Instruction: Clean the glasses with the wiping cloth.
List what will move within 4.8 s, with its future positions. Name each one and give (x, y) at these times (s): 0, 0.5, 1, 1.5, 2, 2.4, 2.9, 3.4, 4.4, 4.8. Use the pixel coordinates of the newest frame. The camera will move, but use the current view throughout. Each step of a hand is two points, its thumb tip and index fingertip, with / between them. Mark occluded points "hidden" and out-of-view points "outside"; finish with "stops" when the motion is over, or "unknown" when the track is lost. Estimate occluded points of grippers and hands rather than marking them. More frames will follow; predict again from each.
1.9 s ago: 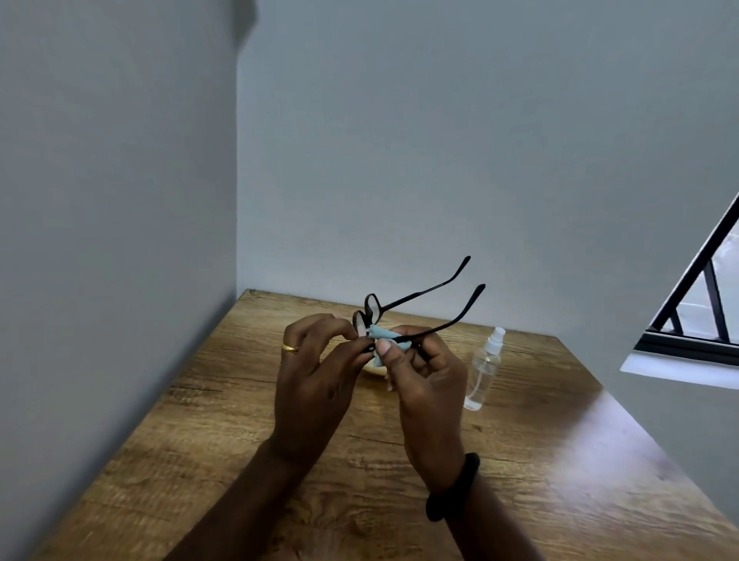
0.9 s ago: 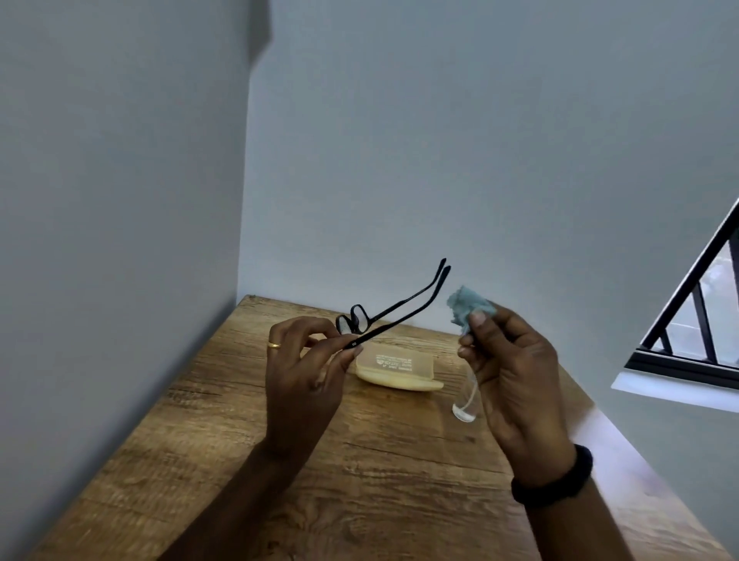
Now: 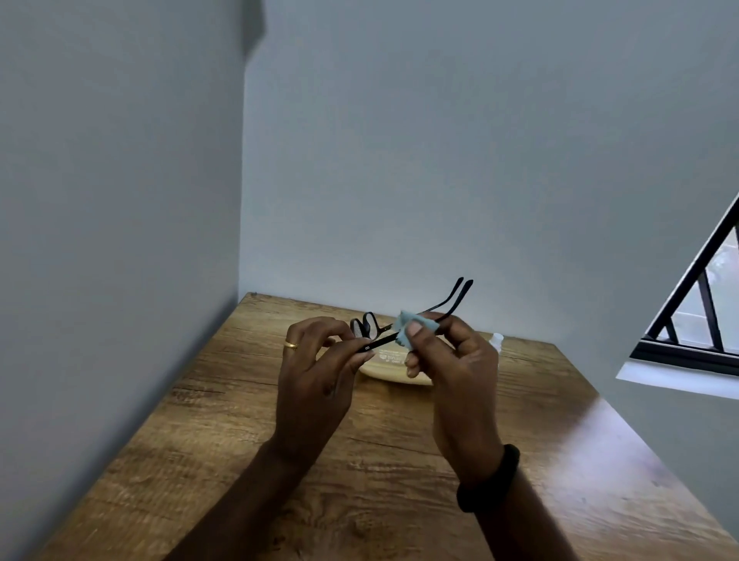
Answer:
black-framed glasses: (368, 330) (369, 333) (366, 346) (361, 352) (408, 337) (414, 353) (399, 335) (391, 340) (383, 347) (363, 358)
light blue wiping cloth: (413, 327) (454, 292) (402, 348) (367, 358) (415, 332) (420, 342) (413, 322) (386, 334) (392, 342) (354, 336)
left hand: (361, 345)/(360, 336) (361, 345)/(360, 338) (334, 324)/(334, 330) (329, 327)/(333, 330) (342, 335)/(342, 303) (348, 342)/(354, 327) (327, 333)/(332, 323) (336, 332)/(337, 326) (329, 338)/(337, 329) (331, 335)/(333, 327)
right hand: (412, 327)/(408, 323) (459, 288)/(452, 286) (399, 355)/(397, 336) (375, 365)/(375, 351) (414, 332)/(412, 333) (413, 340)/(408, 337) (413, 324)/(405, 309) (394, 345)/(392, 334) (398, 358)/(395, 345) (370, 342)/(360, 336)

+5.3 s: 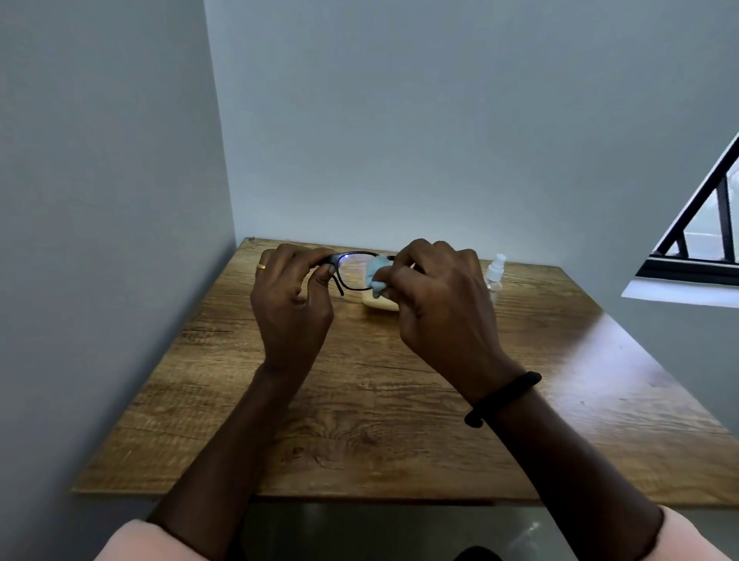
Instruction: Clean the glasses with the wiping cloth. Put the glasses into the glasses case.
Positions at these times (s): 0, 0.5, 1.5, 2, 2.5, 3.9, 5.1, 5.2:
black-framed glasses: (374, 268) (354, 289) (383, 269) (385, 268) (386, 268) (383, 267) (386, 268) (389, 273)
light blue wiping cloth: (379, 272) (345, 268) (399, 276) (439, 282) (403, 266) (405, 250) (486, 371) (486, 374)
right hand: (398, 283)/(387, 278) (368, 280)/(352, 272) (416, 284)/(405, 278) (457, 286)/(445, 277) (416, 276)/(407, 264) (419, 266)/(410, 253) (481, 373)/(479, 353) (488, 343)/(490, 319)

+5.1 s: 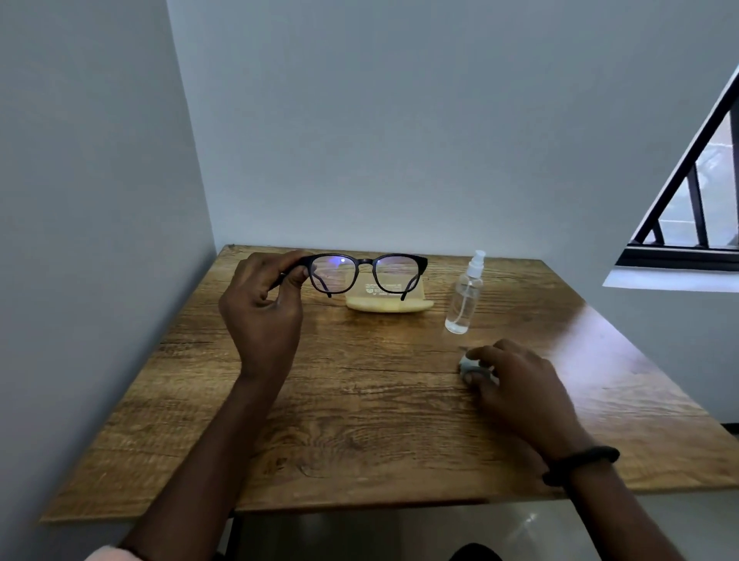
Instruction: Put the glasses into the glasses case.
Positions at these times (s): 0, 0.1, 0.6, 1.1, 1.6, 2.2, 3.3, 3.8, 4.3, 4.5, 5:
black-framed glasses: (365, 270) (369, 274) (367, 278) (388, 284) (406, 286) (420, 278) (373, 312) (369, 326) (365, 328) (364, 326) (365, 320)
pale yellow glasses case: (389, 296) (389, 296) (389, 296) (389, 296) (389, 296) (395, 294) (365, 324) (367, 322) (367, 323) (367, 321) (369, 316)
left hand: (298, 265)/(303, 252) (302, 267)/(308, 252) (305, 266)/(307, 253) (331, 281)/(331, 266) (342, 293)/(345, 275) (365, 305)/(358, 297) (320, 348)/(323, 340) (327, 349)/(321, 338) (326, 349)/(318, 315) (326, 344)/(319, 309) (327, 331)/(323, 314)
right hand: (466, 370)/(464, 350) (472, 340)/(473, 315) (427, 279)/(416, 272) (439, 294)/(432, 281) (450, 291)/(447, 278) (460, 286)/(460, 272) (419, 317)/(413, 315) (414, 325)/(405, 319) (410, 324)/(404, 318) (412, 323)/(402, 318) (420, 321)/(406, 314)

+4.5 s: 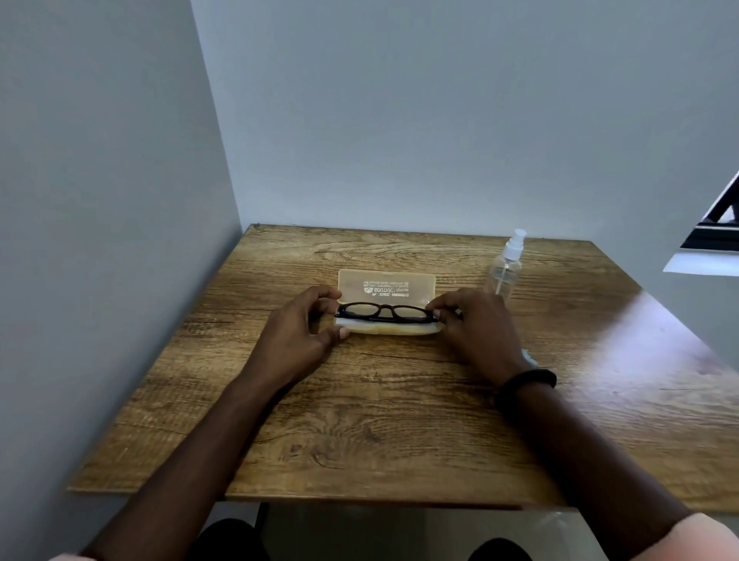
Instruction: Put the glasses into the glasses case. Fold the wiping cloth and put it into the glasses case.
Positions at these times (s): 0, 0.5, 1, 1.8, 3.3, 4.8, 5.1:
light blue wiping cloth: (528, 357) (528, 357) (528, 357) (421, 265) (424, 271) (436, 253) (439, 263)
left hand: (347, 329)/(340, 292) (347, 315)/(344, 297) (349, 308)/(341, 293) (404, 258)/(405, 241) (402, 249)/(409, 238) (370, 231)/(381, 227) (373, 236)/(389, 233)
right hand: (440, 309)/(428, 303) (448, 306)/(433, 299) (522, 320)/(512, 314) (430, 264)/(426, 261) (443, 262)/(426, 274) (505, 249)/(493, 258) (501, 247)/(488, 258)

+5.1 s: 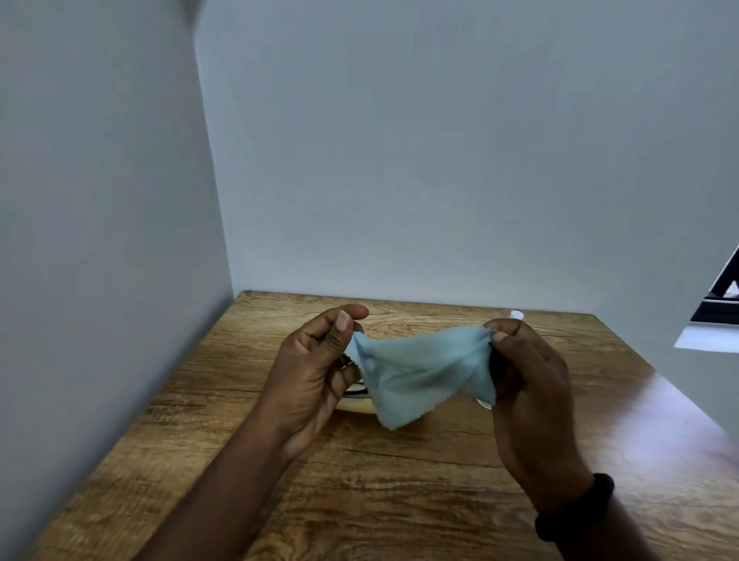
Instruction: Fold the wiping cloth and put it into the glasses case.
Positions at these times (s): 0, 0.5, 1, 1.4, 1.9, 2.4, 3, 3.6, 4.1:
light blue wiping cloth: (421, 370) (400, 396) (406, 414) outside (403, 522) (402, 513) (448, 519) (396, 522) (434, 522)
left hand: (355, 324)/(374, 319) (349, 317)/(363, 313) (366, 385)/(365, 369) outside (331, 488)/(356, 457) (336, 461)/(353, 455) (338, 481)/(352, 467) (383, 467)/(383, 467) (453, 470)/(455, 475)
right hand: (496, 334)/(483, 349) (462, 342)/(468, 375) (464, 384)/(466, 396) outside (462, 478)/(464, 488) (465, 473)/(464, 451) outside (391, 517)/(400, 525) (469, 537)/(487, 559)

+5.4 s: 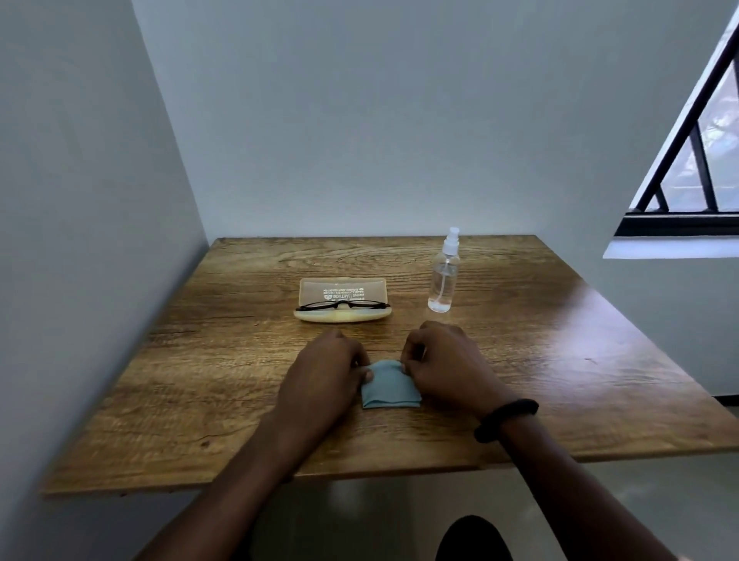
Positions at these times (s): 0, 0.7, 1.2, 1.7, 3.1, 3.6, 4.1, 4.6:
light blue wiping cloth: (389, 384) (387, 386) (388, 393) (389, 394) (350, 274) (346, 294) (347, 307) (347, 309)
left hand: (372, 366)/(369, 357) (363, 377)/(369, 361) (359, 399)/(372, 388) (377, 385)/(370, 364) (325, 271)/(326, 268) (327, 288)/(326, 291) (329, 299)/(328, 297) (326, 306)/(324, 288)
right hand: (404, 359)/(403, 361) (407, 373)/(400, 368) (418, 392)/(404, 389) (407, 379)/(400, 370) (371, 262)/(371, 268) (362, 284)/(365, 292) (360, 296)/(370, 306) (363, 297)/(371, 309)

